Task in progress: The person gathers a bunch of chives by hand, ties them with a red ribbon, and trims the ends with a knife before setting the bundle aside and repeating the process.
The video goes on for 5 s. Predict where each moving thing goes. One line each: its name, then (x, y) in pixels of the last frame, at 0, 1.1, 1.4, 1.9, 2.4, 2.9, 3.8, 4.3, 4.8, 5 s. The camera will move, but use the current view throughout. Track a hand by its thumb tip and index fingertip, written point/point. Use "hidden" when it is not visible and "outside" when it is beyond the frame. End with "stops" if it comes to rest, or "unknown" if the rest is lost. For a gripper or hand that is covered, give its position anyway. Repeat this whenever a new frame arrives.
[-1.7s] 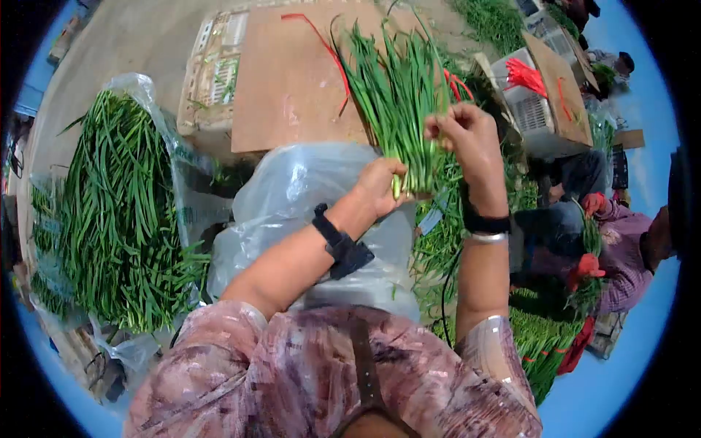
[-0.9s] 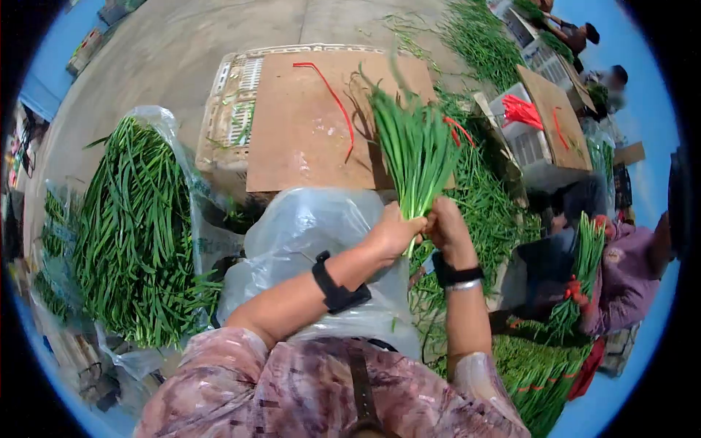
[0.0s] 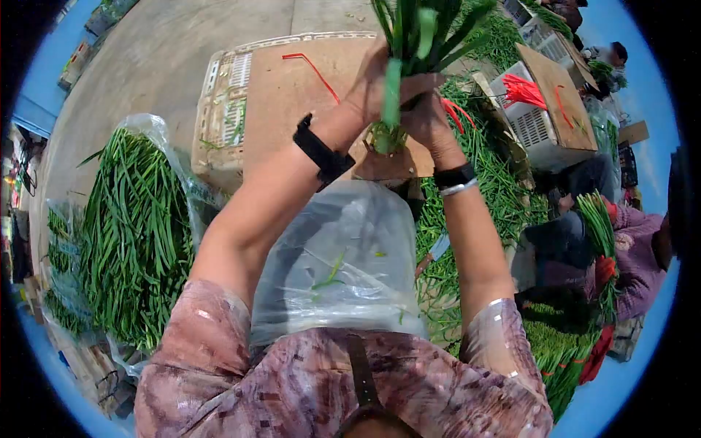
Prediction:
bunch of green chives: (403, 60) (500, 218) (413, 245) (410, 251) (413, 158) (400, 82) (372, 88) (363, 91) (329, 92) (329, 94)
red ribbon: (321, 77) (321, 77) (321, 77) (321, 77) (321, 77) (335, 85) (314, 109) stops
left hand: (450, 77)/(442, 44) (432, 244)/(434, 220) (351, 255)/(348, 247) (322, 258)/(323, 240) (352, 125)/(351, 102) (348, 142)/(349, 112) (318, 97)/(317, 71) (324, 115)/(313, 76) (128, 139)/(109, 129) (127, 154)/(118, 150)
right hand: (386, 103)/(394, 78) (529, 214)/(522, 205) (503, 264)/(513, 264) (355, 257)/(369, 211) (419, 169)/(416, 149) (404, 91)/(400, 78) (334, 100)/(328, 81) (332, 106)/(321, 76) (325, 103)/(320, 61) (335, 106)/(333, 73)

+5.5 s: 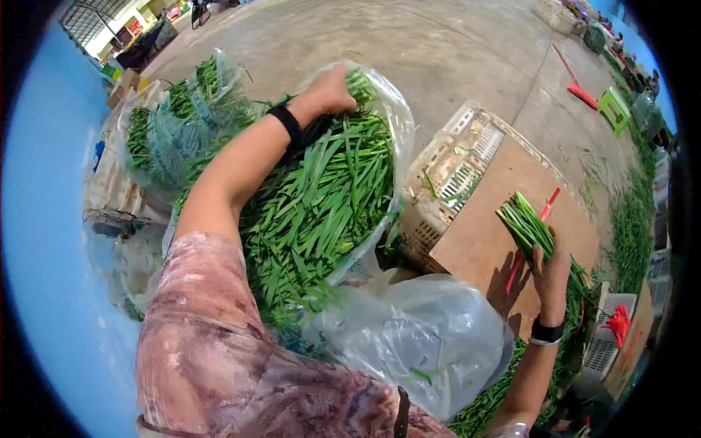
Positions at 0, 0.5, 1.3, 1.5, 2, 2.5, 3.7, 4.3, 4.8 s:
bunch of green chives: (312, 126) (302, 110) (277, 111) (270, 118) (304, 123) (301, 129) (282, 143) (233, 176) (187, 289)
left hand: (351, 101)/(345, 85) (341, 94)/(349, 78) (341, 128)/(337, 88) (343, 149)/(340, 90) (329, 74)/(351, 67) (350, 74)/(352, 74) (276, 155)/(305, 98) (197, 133)/(262, 106) (267, 147)/(281, 162)
right hand: (542, 248)/(551, 226) (485, 180)/(481, 168) (354, 80)/(351, 78) (348, 86)/(352, 84) (352, 87)/(353, 84) (349, 87)/(349, 80) (288, 107)/(299, 86) (225, 157)/(225, 126) (246, 307)/(232, 259)

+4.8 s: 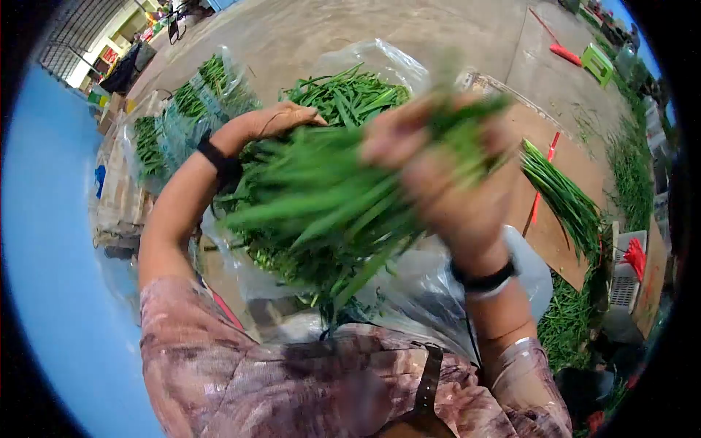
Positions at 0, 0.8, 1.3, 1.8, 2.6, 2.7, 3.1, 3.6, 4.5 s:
bunch of green chives: (350, 175) (659, 280) (621, 293) (557, 314) (558, 328) (559, 329) (574, 339) (578, 342) (571, 353)

